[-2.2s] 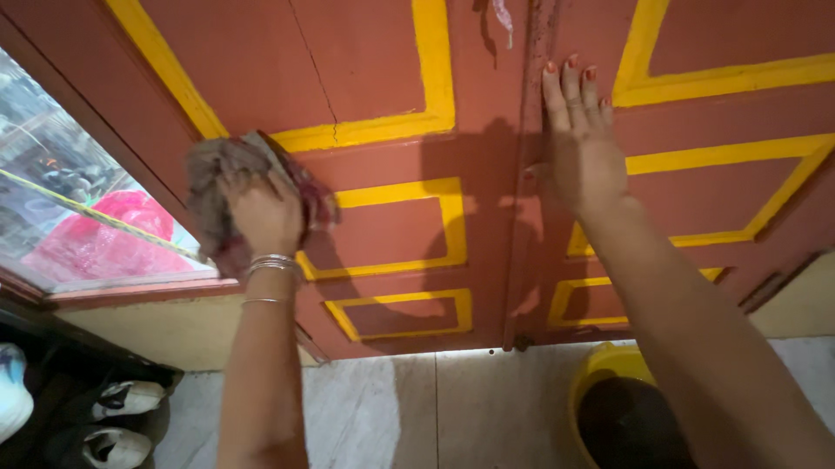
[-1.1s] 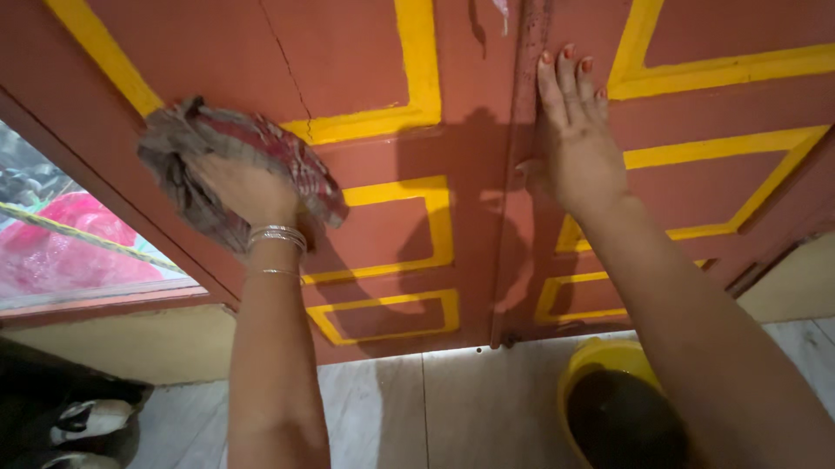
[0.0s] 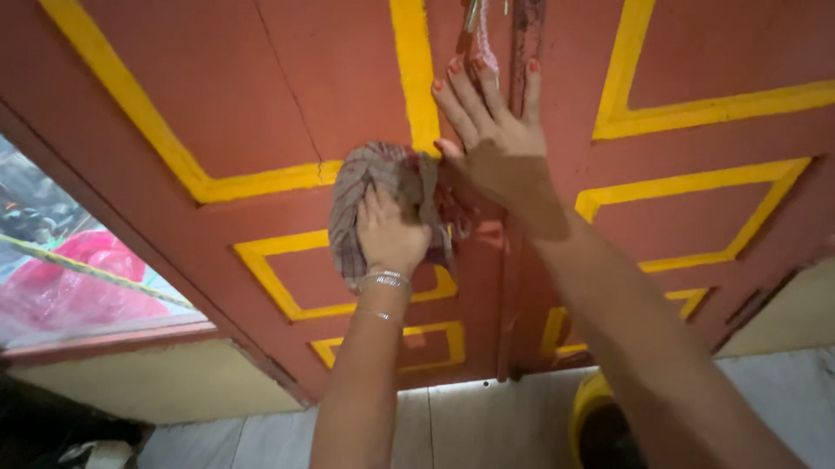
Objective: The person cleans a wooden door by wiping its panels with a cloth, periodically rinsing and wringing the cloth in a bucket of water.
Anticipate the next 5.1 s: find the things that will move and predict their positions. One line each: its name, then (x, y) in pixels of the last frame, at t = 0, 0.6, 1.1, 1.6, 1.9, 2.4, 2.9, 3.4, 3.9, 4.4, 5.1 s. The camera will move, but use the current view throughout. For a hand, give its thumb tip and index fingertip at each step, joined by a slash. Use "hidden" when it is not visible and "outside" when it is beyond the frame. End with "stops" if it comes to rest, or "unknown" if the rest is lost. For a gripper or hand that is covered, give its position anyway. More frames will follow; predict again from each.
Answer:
grey and red checked cloth: (389, 212) (413, 212) (290, 222) (287, 215) (300, 215) (322, 215) (339, 219) (449, 213) (270, 244) (374, 222) (352, 233)
left hand: (425, 207)/(398, 181) (442, 217)/(426, 181) (316, 213)/(272, 182) (307, 205)/(288, 191) (303, 198)/(294, 194) (307, 200)/(299, 174) (341, 173)/(305, 135) (453, 169)/(445, 134) (266, 211)/(249, 197) (373, 189)/(355, 170) (359, 217)/(347, 201)
right hand: (442, 140)/(443, 80) (466, 133)/(444, 93) (468, 132)/(445, 93) (464, 135)/(441, 92) (466, 133)/(444, 92) (465, 135)/(442, 95) (465, 133)/(443, 93) (470, 127)/(449, 93) (472, 132)/(444, 95) (470, 125)/(442, 95) (478, 124)/(451, 95)

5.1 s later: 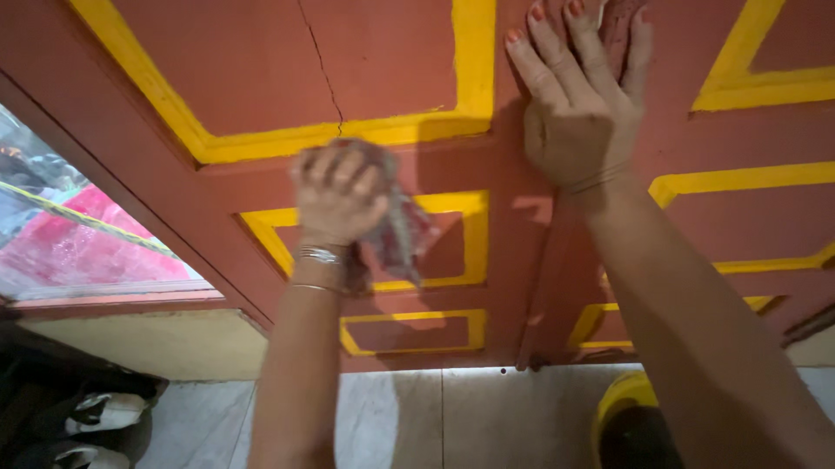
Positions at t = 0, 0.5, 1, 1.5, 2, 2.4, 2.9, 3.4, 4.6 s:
grey and red checked cloth: (376, 208) (251, 227) (461, 181) (439, 218) (259, 202) (392, 183) (455, 190) (262, 207) (456, 272)
left hand: (384, 189)/(372, 169) (220, 183)/(196, 173) (465, 157)/(416, 117) (459, 205)/(475, 170) (232, 160)/(161, 151) (397, 160)/(380, 141) (490, 193)/(500, 154) (249, 169)/(211, 156) (487, 283)/(486, 249)

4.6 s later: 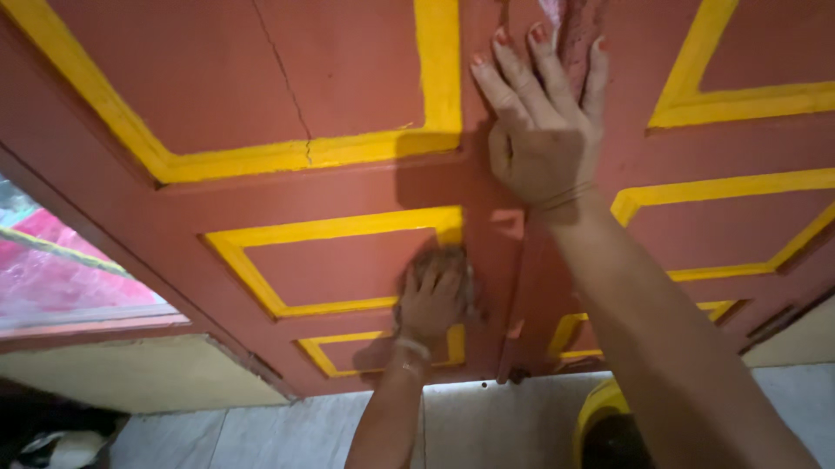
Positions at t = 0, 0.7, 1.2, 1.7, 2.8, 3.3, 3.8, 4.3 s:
grey and red checked cloth: (437, 287) (337, 261) (255, 274) (314, 331) (345, 321) (276, 278) (394, 262) (417, 281)
left hand: (468, 296)/(466, 262) (354, 247)/(315, 223) (259, 262)/(202, 248) (316, 322)/(280, 314) (350, 313)/(314, 301) (297, 264)/(228, 263) (417, 227)/(379, 223) (455, 277)/(445, 263)

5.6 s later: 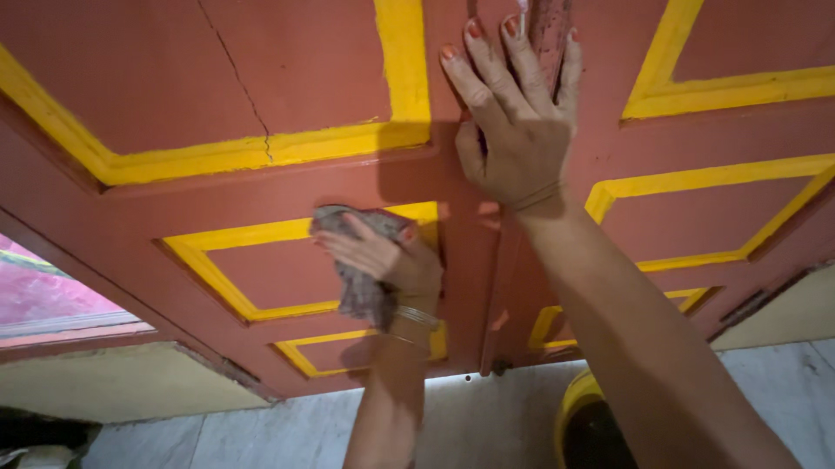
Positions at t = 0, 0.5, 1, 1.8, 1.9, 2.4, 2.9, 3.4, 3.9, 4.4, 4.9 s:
grey and red checked cloth: (365, 257) (395, 286) (271, 290) (338, 169) (332, 141) (325, 79) (254, 128) (123, 173) (290, 196) (369, 195) (167, 241)
left hand: (401, 227)/(347, 212) (442, 271)/(438, 254) (259, 259)/(202, 276) (411, 121)/(388, 56) (414, 94)/(397, 20) (407, 48)/outside (345, 98)/(292, 0) (136, 125)/(44, 91) (331, 131)/(231, 106) (436, 167)/(424, 126) (193, 205)/(137, 162)

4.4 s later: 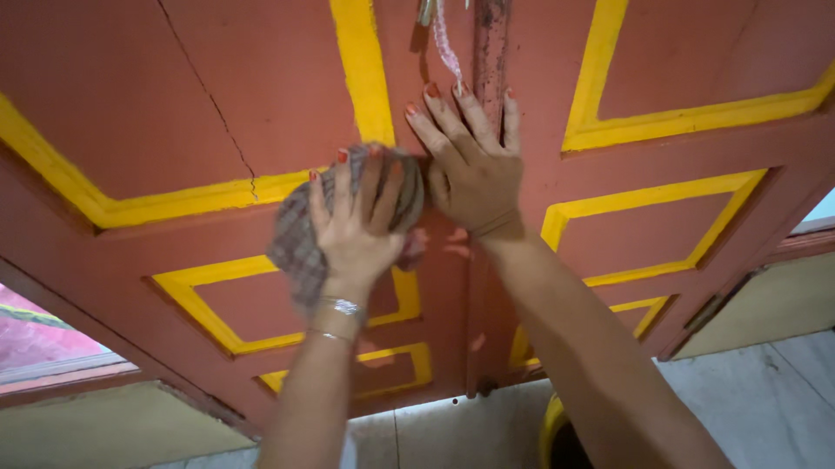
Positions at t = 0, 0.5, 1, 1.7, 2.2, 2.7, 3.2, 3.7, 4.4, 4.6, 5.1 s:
grey and red checked cloth: (346, 224) (160, 273) (157, 261) (366, 191) (348, 220) (210, 272) (190, 289) (337, 261) (377, 328) (371, 320) (213, 310)
left hand: (403, 197)/(391, 163) (185, 239)/(135, 203) (174, 246)/(147, 191) (399, 150)/(363, 100) (387, 197)/(384, 148) (245, 250)/(231, 214) (153, 268)/(108, 285) (343, 229)/(275, 217) (421, 337)/(419, 300) (394, 309)/(386, 281) (204, 278)/(142, 278)

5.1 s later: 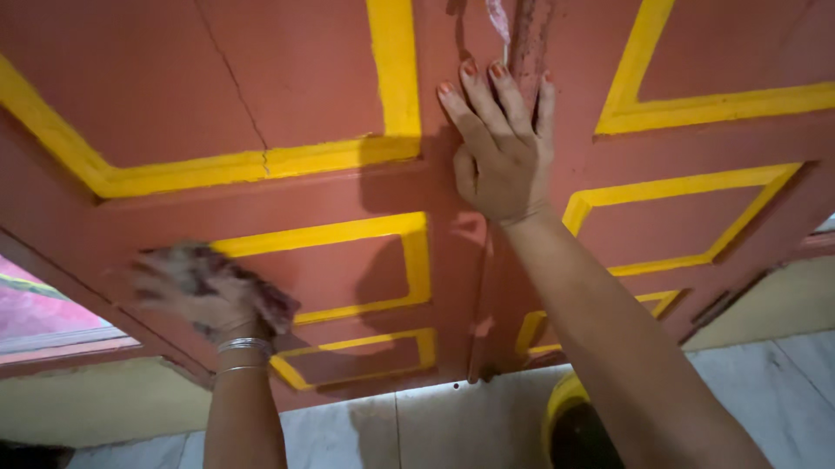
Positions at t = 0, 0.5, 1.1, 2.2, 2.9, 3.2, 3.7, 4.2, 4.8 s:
grey and red checked cloth: (219, 287) (254, 317) (394, 301) (256, 291) (205, 283) (206, 289) (343, 316) (356, 304) (328, 264)
left hand: (210, 253)/(145, 252) (239, 295)/(180, 290) (396, 288)/(346, 284) (251, 269)/(181, 295) (200, 271)/(176, 257) (194, 276)/(110, 274) (350, 299)/(307, 283) (378, 297)/(379, 277) (307, 235)/(240, 231)

